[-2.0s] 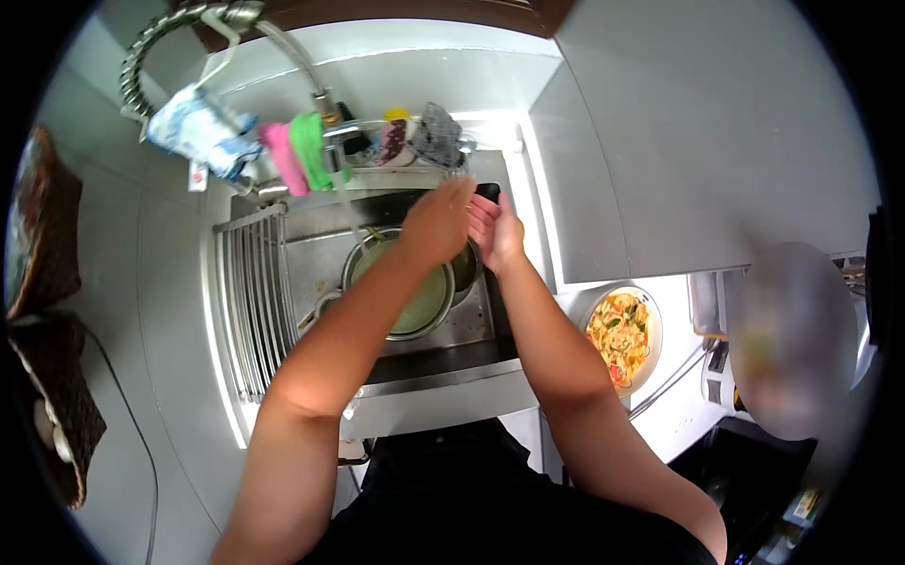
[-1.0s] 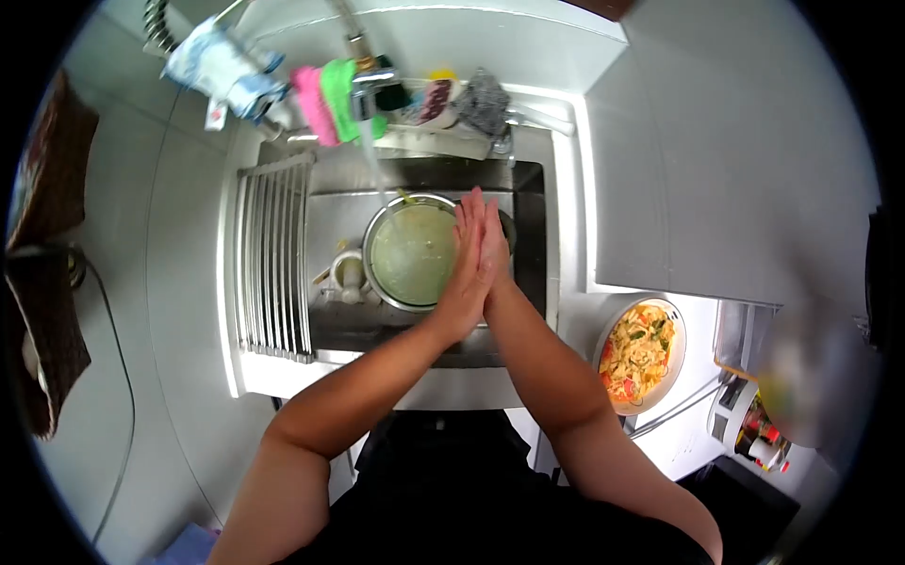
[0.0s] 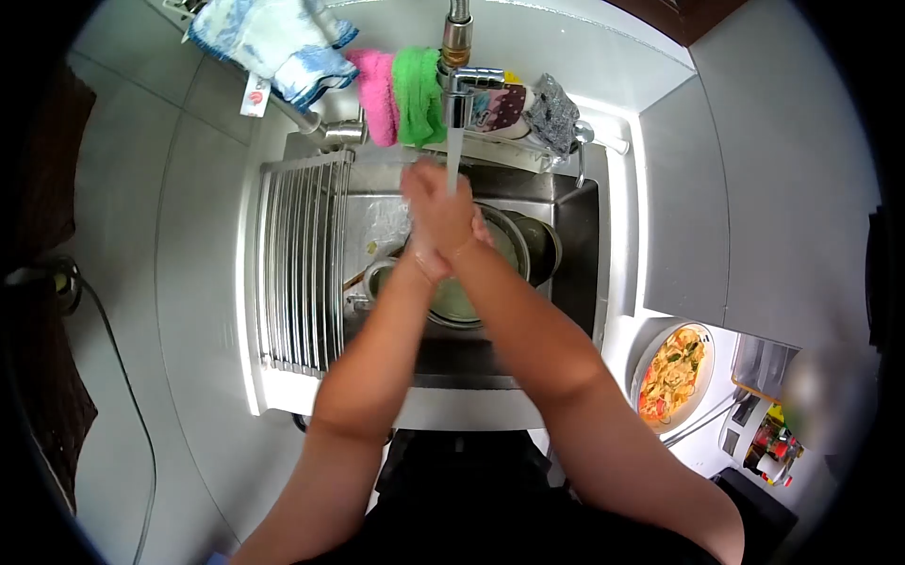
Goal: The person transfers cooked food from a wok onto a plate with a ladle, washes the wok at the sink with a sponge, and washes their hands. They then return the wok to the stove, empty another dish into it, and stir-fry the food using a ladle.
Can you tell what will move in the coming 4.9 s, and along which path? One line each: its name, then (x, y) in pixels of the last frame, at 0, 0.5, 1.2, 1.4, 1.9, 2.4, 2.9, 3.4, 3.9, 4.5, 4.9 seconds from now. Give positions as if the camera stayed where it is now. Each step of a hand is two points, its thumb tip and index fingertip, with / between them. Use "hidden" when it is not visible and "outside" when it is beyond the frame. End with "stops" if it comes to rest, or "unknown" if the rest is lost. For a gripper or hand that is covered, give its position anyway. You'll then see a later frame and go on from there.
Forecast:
left hand: (440, 192)/(470, 193) (441, 190)/(461, 185) (427, 181)/(463, 195) (413, 174)/(452, 183) (430, 190)/(461, 186) (441, 198)/(466, 216) (423, 169)/(440, 176) (400, 178)/(448, 173) (463, 236)/(459, 226) (474, 210)/(483, 186) (415, 195)/(405, 171)
right hand: (403, 174)/(410, 189) (431, 200)/(419, 185) (437, 189)/(413, 184) (448, 178)/(414, 186) (441, 182)/(412, 191) (397, 192)/(409, 202) (397, 225)/(390, 220) (418, 192)/(418, 200) (377, 286)/(382, 265) (423, 193)/(404, 181) (423, 190)/(446, 194)

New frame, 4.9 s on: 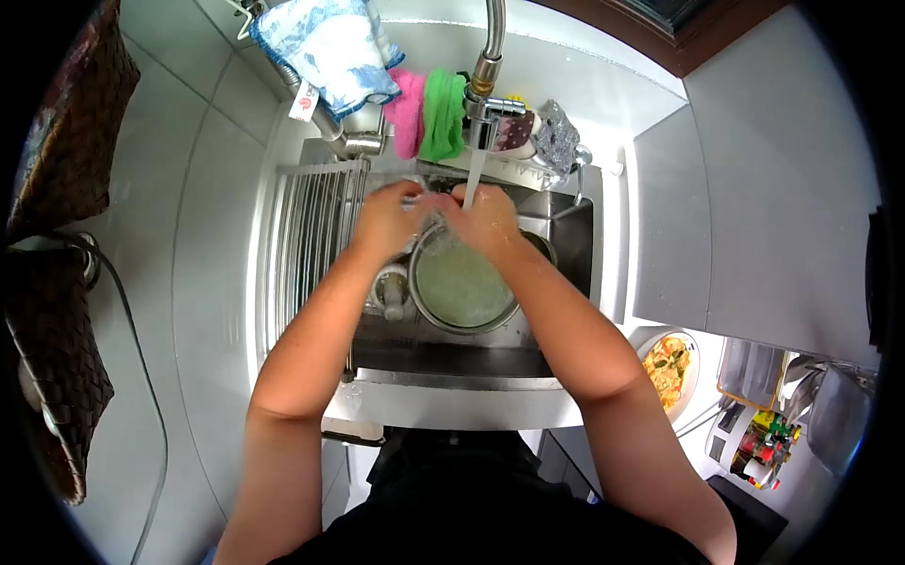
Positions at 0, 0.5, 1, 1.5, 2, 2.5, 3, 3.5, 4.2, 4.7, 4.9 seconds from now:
left hand: (431, 205)/(422, 183) (389, 169)/(386, 130) (440, 329)/(445, 304) (542, 379)/(559, 358) outside/(634, 559) outside outside outside outside outside outside
right hand: (438, 201)/(458, 206) (473, 245)/(479, 235) (478, 305)/(476, 275) (544, 432)/(553, 403) outside outside outside outside outside outside outside

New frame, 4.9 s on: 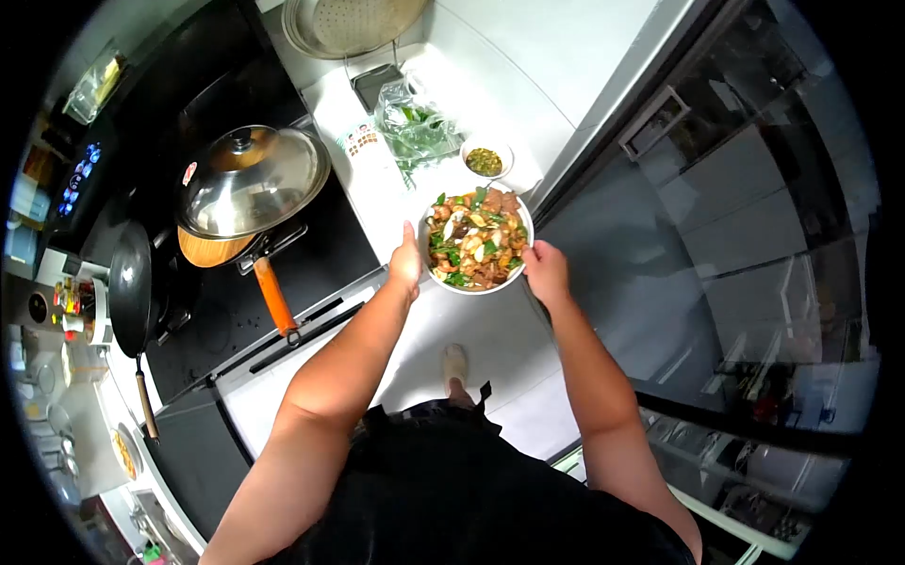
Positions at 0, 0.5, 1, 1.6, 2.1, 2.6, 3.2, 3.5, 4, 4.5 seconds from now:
white bowl of meat and green pepper stir-fry: (477, 237) (444, 219) (443, 199) (422, 206) stops
left hand: (402, 225)/(426, 243) (383, 205)/(403, 232) (391, 185)/(401, 198) (159, 396)/(165, 381) (189, 418)/(196, 412) (179, 421)/(186, 416) (139, 411)/(141, 415) (143, 408)/(148, 406) (128, 480)/(131, 470) (133, 490)/(137, 483)
right hand: (524, 248)/(528, 257) (487, 221)/(486, 231) (501, 219)/(502, 214) (165, 374)/(180, 373) (218, 385)/(227, 388) (209, 368)/(211, 371) (214, 395)/(225, 378) (180, 396)/(190, 390) (117, 451)/(113, 441) (131, 439)/(128, 424)

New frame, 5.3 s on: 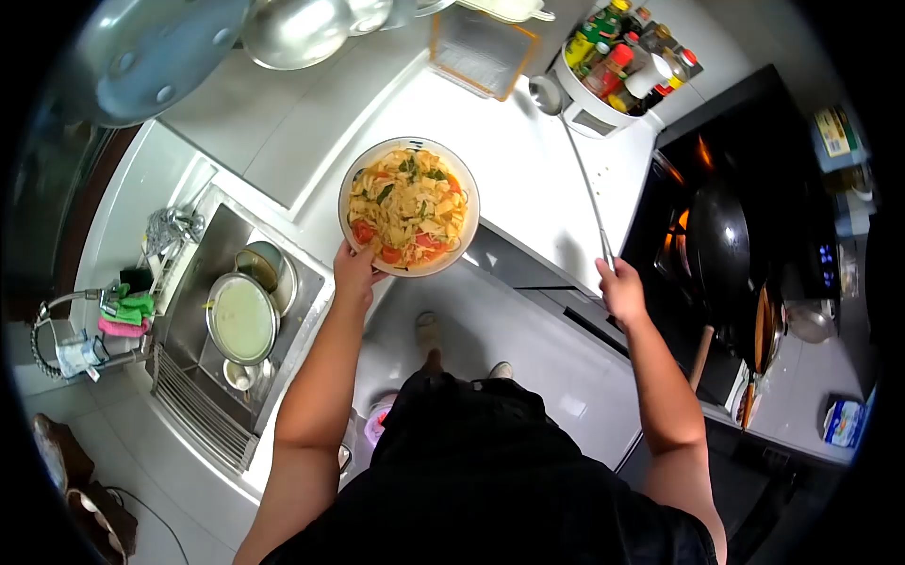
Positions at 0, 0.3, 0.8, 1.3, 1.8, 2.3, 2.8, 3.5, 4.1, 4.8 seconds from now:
patterned shallow bowl with blue lettering: (409, 206) (519, 205) (710, 261) (732, 254) (708, 228) (707, 225) (717, 212) (722, 219) stops
long steel ladle: (580, 169) (679, 218) (755, 312) (744, 298) (737, 307) (740, 293) (741, 295) (742, 265) (746, 304) (739, 303)
tomato and tofu stir-fry: (409, 209) (509, 207) (682, 253) (702, 249) (705, 258) (696, 264) (712, 270) (700, 271) stops
left hand: (373, 245)/(371, 232) (476, 244)/(472, 226) (696, 277)/(688, 263) (732, 255)/(727, 233) (711, 220)/(702, 193) (711, 209)/(703, 187) (716, 201)/(711, 180) (715, 206)/(717, 184) (717, 199)/(725, 177) (722, 202)/(728, 178)
right hand: (596, 260)/(600, 275) (680, 337)/(681, 354) (763, 403)/(767, 393) (754, 372)/(760, 353) (755, 367)/(759, 350) (755, 352)/(759, 337) (758, 362)/(764, 345) (753, 340)/(760, 325) (754, 376)/(763, 358) (748, 368)/(754, 353)

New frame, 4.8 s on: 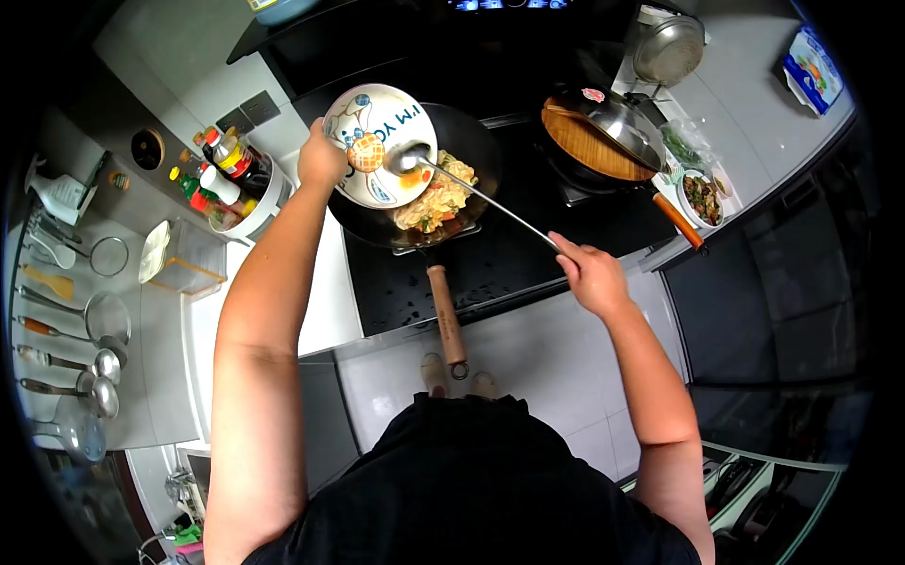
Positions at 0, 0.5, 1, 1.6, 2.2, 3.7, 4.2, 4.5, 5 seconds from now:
patterned shallow bowl with blue lettering: (379, 145) (367, 148) (394, 133) (344, 175) (258, 313) (237, 320) stops
long steel ladle: (481, 195) (486, 197) (477, 191) (528, 188) (309, 290) (524, 226) (498, 207) (493, 226) (459, 216)
black wok with wooden handle: (438, 177) (438, 177) (438, 177) (438, 177) (438, 177) (438, 177) (412, 168) stops
tomato and tofu stir-fry: (436, 196) (436, 196) (436, 196) (436, 196) (436, 196) (415, 196) (412, 181) stops
left hand: (334, 149)/(318, 118) (320, 144)/(318, 108) (355, 115)/(366, 79) (307, 210)/(313, 206) (262, 362)/(252, 350) (379, 314)/(393, 309) (452, 288)/(449, 290) (439, 287)/(447, 292) (462, 285)/(456, 293)
right hand: (562, 260)/(553, 235) (586, 265)/(574, 240) (563, 266)/(555, 239) (603, 280)/(593, 260) (427, 302)/(411, 290) (633, 302)/(621, 266) (555, 257)/(550, 234) (571, 263)/(563, 246) (541, 266)/(536, 245)

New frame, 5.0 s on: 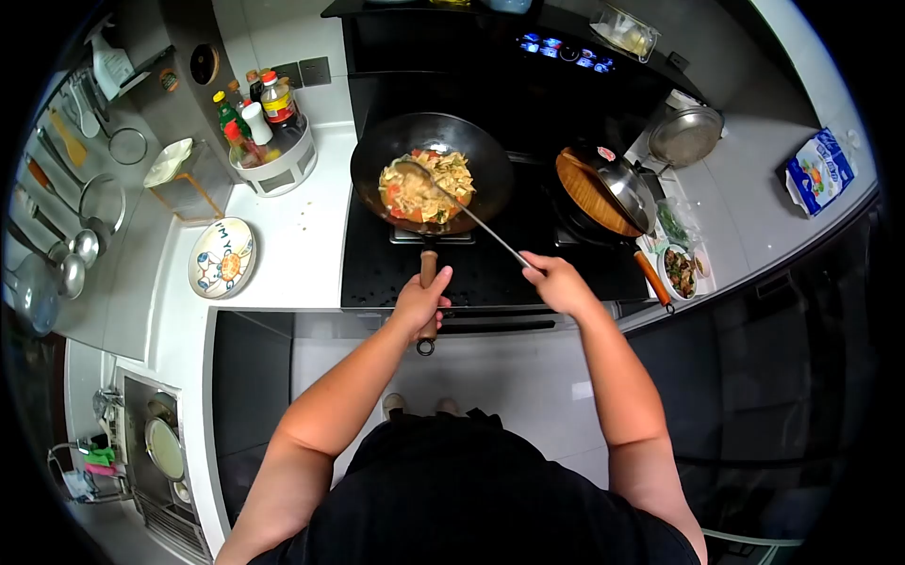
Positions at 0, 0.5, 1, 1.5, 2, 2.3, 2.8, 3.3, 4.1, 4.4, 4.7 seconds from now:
long steel ladle: (464, 210) (478, 211) (520, 209) (368, 200) (238, 263) (242, 287) (238, 296) (235, 299) (226, 306) (218, 304) (192, 273)
left hand: (450, 270)/(440, 282) (441, 281)/(423, 287) (433, 276)/(421, 285) (353, 271)/(347, 267) (208, 332)/(212, 325) (211, 297)/(214, 287) (229, 295)/(232, 290) (237, 294)/(238, 288) (213, 323)/(233, 323) (207, 321)/(222, 321) (211, 253)/(222, 246)
right hand: (524, 271)/(523, 255) (522, 270)/(523, 253) (562, 294)/(563, 277) (455, 259)/(446, 236) (287, 275)/(282, 262) (281, 310)/(276, 284) (277, 321)/(285, 292) (276, 310)/(289, 286) (232, 341)/(240, 328) (239, 324)/(243, 336) (249, 272)/(260, 263)

